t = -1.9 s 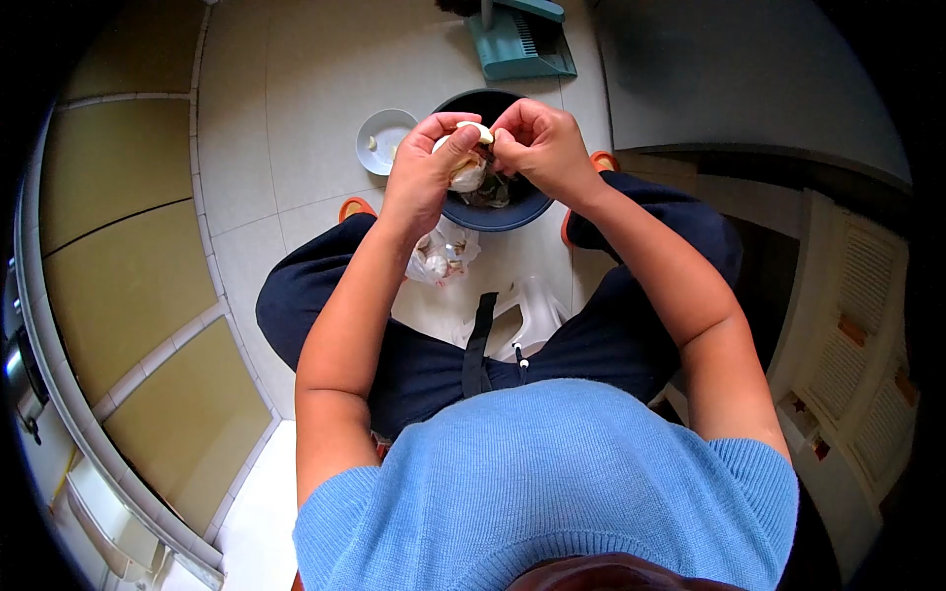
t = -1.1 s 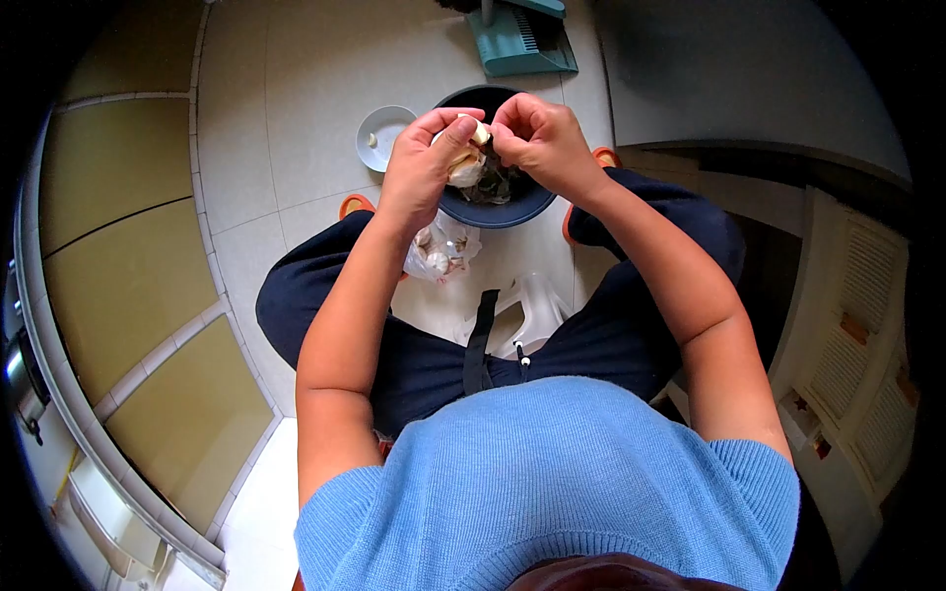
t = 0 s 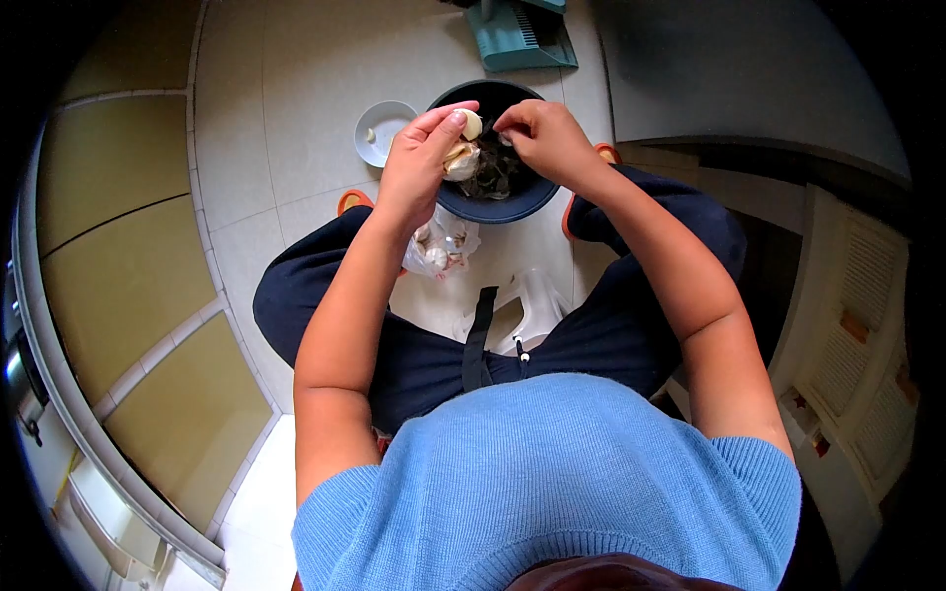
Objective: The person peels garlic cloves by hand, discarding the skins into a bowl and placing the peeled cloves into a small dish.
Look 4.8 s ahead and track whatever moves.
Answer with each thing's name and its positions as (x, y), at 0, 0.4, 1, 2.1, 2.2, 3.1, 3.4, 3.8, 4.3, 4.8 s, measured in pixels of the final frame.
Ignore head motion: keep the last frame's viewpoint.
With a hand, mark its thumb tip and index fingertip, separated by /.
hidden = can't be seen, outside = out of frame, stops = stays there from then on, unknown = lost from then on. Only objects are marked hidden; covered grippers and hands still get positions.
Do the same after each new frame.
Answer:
left hand: (461, 115)/(477, 109) (468, 120)/(472, 119) (465, 125)/(467, 124) (467, 135)/(464, 132) (465, 132)/(465, 130) (463, 134)/(459, 137) (466, 137)/(462, 140) (467, 131)/(464, 135) stops
right hand: (509, 129)/(503, 123) (482, 126)/(474, 128) (487, 132)/(476, 135) (480, 143)/(474, 141) (479, 140)/(473, 139) (480, 139)/(470, 125) (489, 120)/(474, 123) (493, 120)/(481, 125) (486, 117)/(468, 120) (482, 118)/(463, 131)

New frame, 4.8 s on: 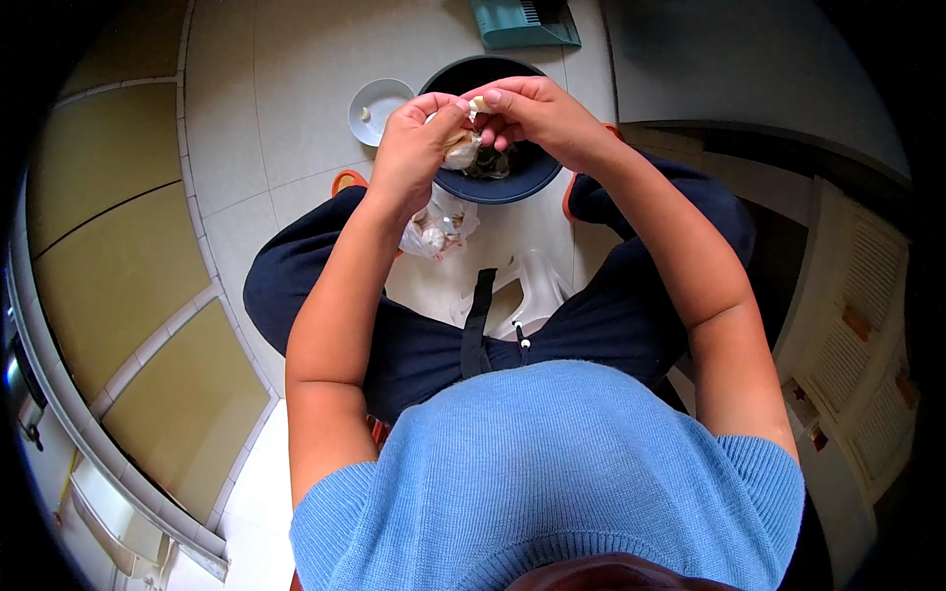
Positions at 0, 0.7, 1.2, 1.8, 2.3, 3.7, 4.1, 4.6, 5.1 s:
partial garlic bulb: (458, 148) (461, 149) (457, 143) (457, 134) (456, 122) (441, 119) (439, 117) (444, 121) (451, 126)
large garlic clove: (480, 105) (495, 105) (502, 83) (502, 88) (486, 90) (485, 98) (485, 100) (493, 89) (499, 79)
left hand: (463, 101)/(469, 110) (466, 105)/(470, 111) (478, 115)/(471, 123) (486, 120)/(475, 119) (479, 111)/(472, 103) (469, 105)/(460, 105) (464, 101)/(451, 101) (455, 97)/(448, 99) (466, 110)/(463, 110)
right hand: (484, 94)/(462, 107) (492, 89)/(475, 97) (513, 65)/(496, 68) (510, 68)/(501, 75) (498, 82)/(480, 80) (489, 95)/(469, 85) (486, 99)/(468, 84) (493, 86)/(475, 75) (506, 72)/(489, 61)

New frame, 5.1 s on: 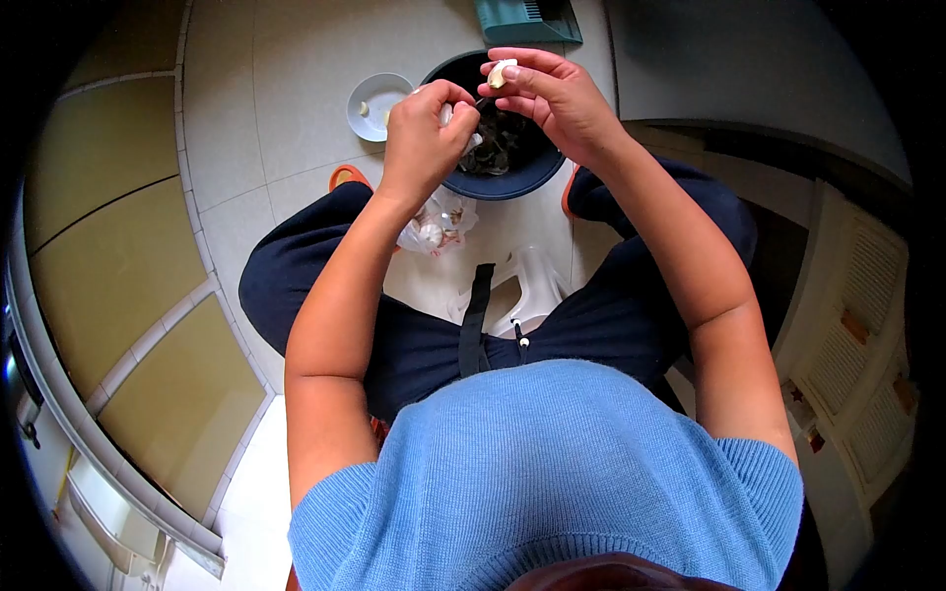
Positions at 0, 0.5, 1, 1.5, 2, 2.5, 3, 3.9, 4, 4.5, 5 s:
large garlic clove: (501, 74) (495, 81) (485, 96) (485, 96) (489, 90) (486, 94) (486, 93) (497, 81) (494, 84) (491, 87) (491, 92)
left hand: (467, 105)/(464, 105) (481, 99)/(474, 97) (476, 115)/(464, 116) (471, 108)/(462, 107) (475, 95)/(470, 87) (469, 94)/(463, 91) (462, 90)/(459, 91) (489, 104)/(475, 101) (487, 103)/(476, 100) (477, 100)/(471, 98) (474, 99)/(464, 97)
right hand: (508, 67)/(491, 56) (502, 75)/(485, 64) (488, 96)/(475, 80) (489, 91)/(471, 77) (492, 86)/(472, 70) (489, 91)/(471, 76) (495, 93)/(474, 78) (506, 76)/(490, 64) (504, 78)/(488, 69) (497, 82)/(483, 71) (492, 89)/(480, 78)

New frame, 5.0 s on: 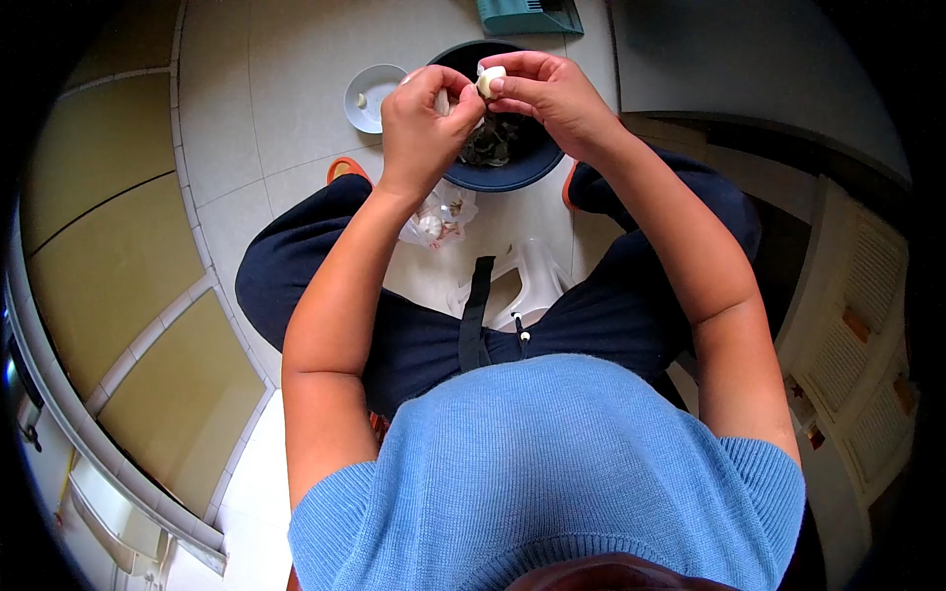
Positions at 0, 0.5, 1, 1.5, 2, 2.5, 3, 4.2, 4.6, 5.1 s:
large garlic clove: (491, 83) (492, 82) (493, 84) (499, 78) (507, 65) (508, 64) (496, 75) (505, 65) (515, 67) (512, 90)
left hand: (474, 89)/(463, 87) (469, 87)/(460, 88) (469, 88)/(458, 89) (459, 85)/(451, 86) (467, 93)/(461, 94) (471, 98)/(471, 89) (495, 95)/(479, 92) (470, 95)/(463, 97) (473, 96)/(469, 95) (421, 55)/(466, 63)
right hand: (492, 79)/(480, 68) (494, 82)/(480, 68) (496, 88)/(481, 69) (503, 81)/(488, 64) (513, 62)/(503, 49) (515, 63)/(504, 46) (503, 71)/(492, 57) (510, 66)/(502, 47) (519, 60)/(506, 50) (495, 78)/(490, 78)

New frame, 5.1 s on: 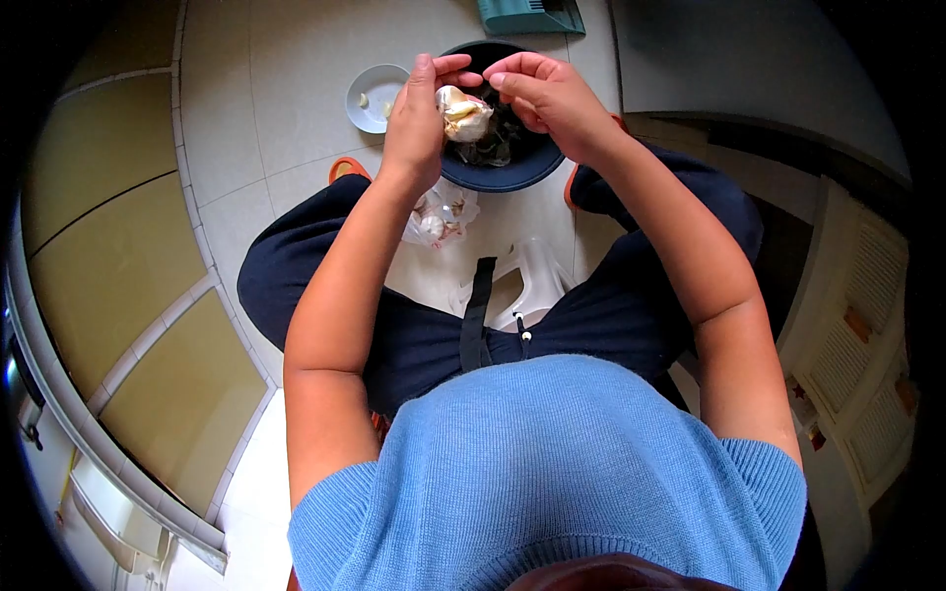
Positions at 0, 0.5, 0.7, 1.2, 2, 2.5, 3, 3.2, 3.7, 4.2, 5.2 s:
partial garlic bulb: (463, 115) (468, 129) (468, 132) (464, 122) (455, 119) (470, 134) (466, 127) (470, 134) (472, 139) (462, 127) (458, 106)
large garlic clove: (514, 90) (510, 113) (512, 113) (515, 113) (522, 100) hidden hidden hidden hidden (532, 100) (527, 103)
small garlic clove: hidden hidden hidden (479, 97) (490, 85) (494, 77) (486, 81) (482, 91) (485, 94) (491, 84) (491, 81)
left hand: (423, 56)/(468, 63) (439, 63)/(478, 70) (441, 67)/(483, 74) (453, 64)/(473, 70) (437, 60)/(460, 66) (478, 79)/(493, 83) (479, 86)/(482, 86) (480, 101)/(486, 98) (481, 100)/(490, 101) (472, 92)/(473, 88) (482, 92)/(479, 83)
right hand: (496, 79)/(491, 79) (470, 134)/(481, 126) (468, 129)/(482, 127) (485, 81)/(483, 97) (499, 71)/(483, 73) (499, 68)/(495, 66) (496, 73)/(486, 73) (489, 81)/(482, 83) (492, 78)/(488, 86) (499, 70)/(495, 78) (501, 70)/(480, 79)

